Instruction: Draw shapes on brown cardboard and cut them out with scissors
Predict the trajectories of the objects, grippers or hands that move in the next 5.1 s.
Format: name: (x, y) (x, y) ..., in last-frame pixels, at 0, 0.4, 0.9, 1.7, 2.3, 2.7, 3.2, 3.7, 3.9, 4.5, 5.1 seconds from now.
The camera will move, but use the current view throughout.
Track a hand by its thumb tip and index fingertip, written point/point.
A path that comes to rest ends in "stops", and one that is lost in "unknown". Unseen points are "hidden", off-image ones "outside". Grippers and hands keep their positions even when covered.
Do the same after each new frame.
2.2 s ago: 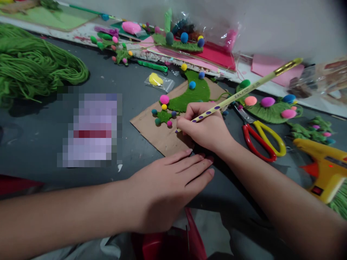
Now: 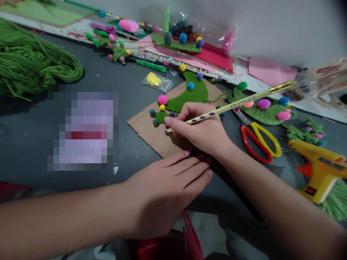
yellow pencil with purple dots: (230, 107) (221, 105) (218, 105) (224, 102) (225, 102) (223, 105) (223, 105) (226, 104) (223, 105) (230, 105) (227, 105)

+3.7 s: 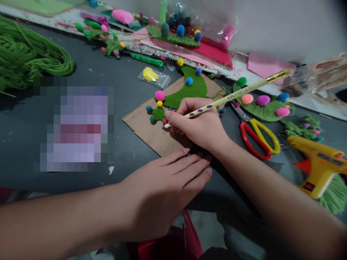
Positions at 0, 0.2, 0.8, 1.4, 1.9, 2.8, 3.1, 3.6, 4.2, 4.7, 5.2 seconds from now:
yellow pencil with purple dots: (226, 100) (224, 101) (230, 100) (228, 100) (231, 98) (247, 102) (242, 100) (242, 99) (243, 99) (242, 99) (247, 98)
right hand: (164, 113)/(177, 124) (161, 115)/(176, 124) (166, 114)/(178, 124) (165, 115)/(177, 124) (170, 115)/(181, 124) (175, 120)/(193, 123) (177, 119)/(191, 125) (180, 119)/(192, 124) (179, 119)/(190, 126) (180, 120)/(190, 125) (182, 121)/(192, 126)

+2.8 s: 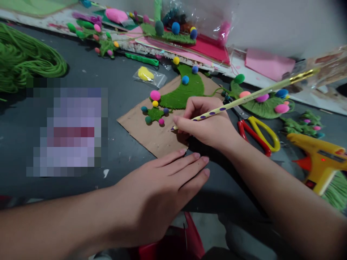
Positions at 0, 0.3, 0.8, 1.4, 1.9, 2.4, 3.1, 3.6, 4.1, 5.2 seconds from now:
yellow pencil with purple dots: (243, 100) (238, 97) (238, 96) (239, 96) (239, 97) (243, 95) (244, 94) (245, 92) (242, 93) (239, 94)
right hand: (170, 120)/(189, 123) (172, 118)/(187, 124) (176, 119)/(188, 124) (175, 119)/(186, 125) (176, 120)/(186, 125) (179, 120)/(188, 126) stops

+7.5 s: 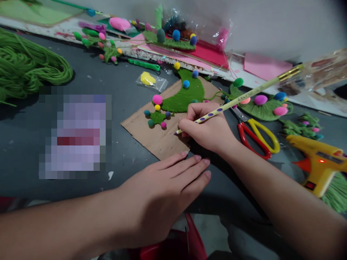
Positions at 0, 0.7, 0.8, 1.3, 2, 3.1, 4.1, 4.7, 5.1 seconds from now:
yellow pencil with purple dots: (239, 100) (228, 126) (226, 128) (224, 126) (221, 125) (217, 121) (218, 121) (214, 120) (214, 122)
left hand: (178, 205)/(209, 177) (185, 205)/(213, 175) (185, 205)/(213, 173) (185, 202)/(212, 172) (185, 204)/(211, 173) (187, 201)/(211, 175) (177, 201)/(213, 173) (175, 202)/(211, 175) (174, 203)/(212, 174)
right hand: (183, 125)/(192, 128) (156, 130)/(169, 134) (156, 131)/(168, 136) (159, 135)/(171, 139) (158, 137)/(170, 140) (159, 138)/(171, 141) (163, 141)/(171, 142) (161, 135)/(173, 138) (160, 140)/(171, 141)

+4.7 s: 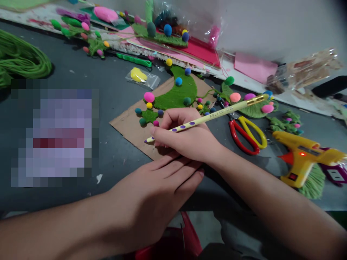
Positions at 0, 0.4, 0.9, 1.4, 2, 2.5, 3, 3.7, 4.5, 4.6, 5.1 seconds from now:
yellow pencil with purple dots: (207, 118) (207, 119) (220, 123) (222, 119) (221, 118) (220, 117) (221, 114) (221, 114) (221, 113) (223, 111) (221, 116)
left hand: (169, 201)/(205, 172) (169, 202)/(205, 171) (181, 201)/(204, 180) (177, 203)/(205, 182) (178, 203)/(204, 182) (178, 203)/(205, 183) (178, 201)/(205, 181) stops
right hand: (153, 134)/(166, 137) (152, 139)/(163, 140) (154, 137)/(169, 136) (159, 143)/(174, 148) (159, 145)/(175, 150) (159, 145)/(175, 149) (160, 145)/(176, 149) (160, 146)/(176, 149) (162, 145)/(176, 149) (164, 146)/(177, 148) (158, 146)/(175, 149)

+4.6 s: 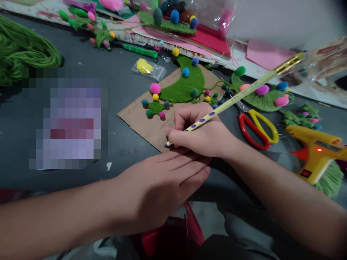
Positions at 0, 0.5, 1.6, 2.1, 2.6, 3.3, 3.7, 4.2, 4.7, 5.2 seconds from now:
yellow pencil with purple dots: (234, 100) (232, 105) (237, 102) (239, 100) (241, 99) (243, 99) (250, 97) (247, 91) (245, 90) (242, 95)
right hand: (171, 137)/(184, 139) (165, 136)/(182, 140) (171, 139)/(185, 140) (172, 137)/(186, 138) (174, 136)/(186, 138) (172, 129)/(189, 133) (176, 127)/(193, 129) (180, 125)/(196, 127) (183, 127)/(196, 129) (178, 130)/(194, 132)

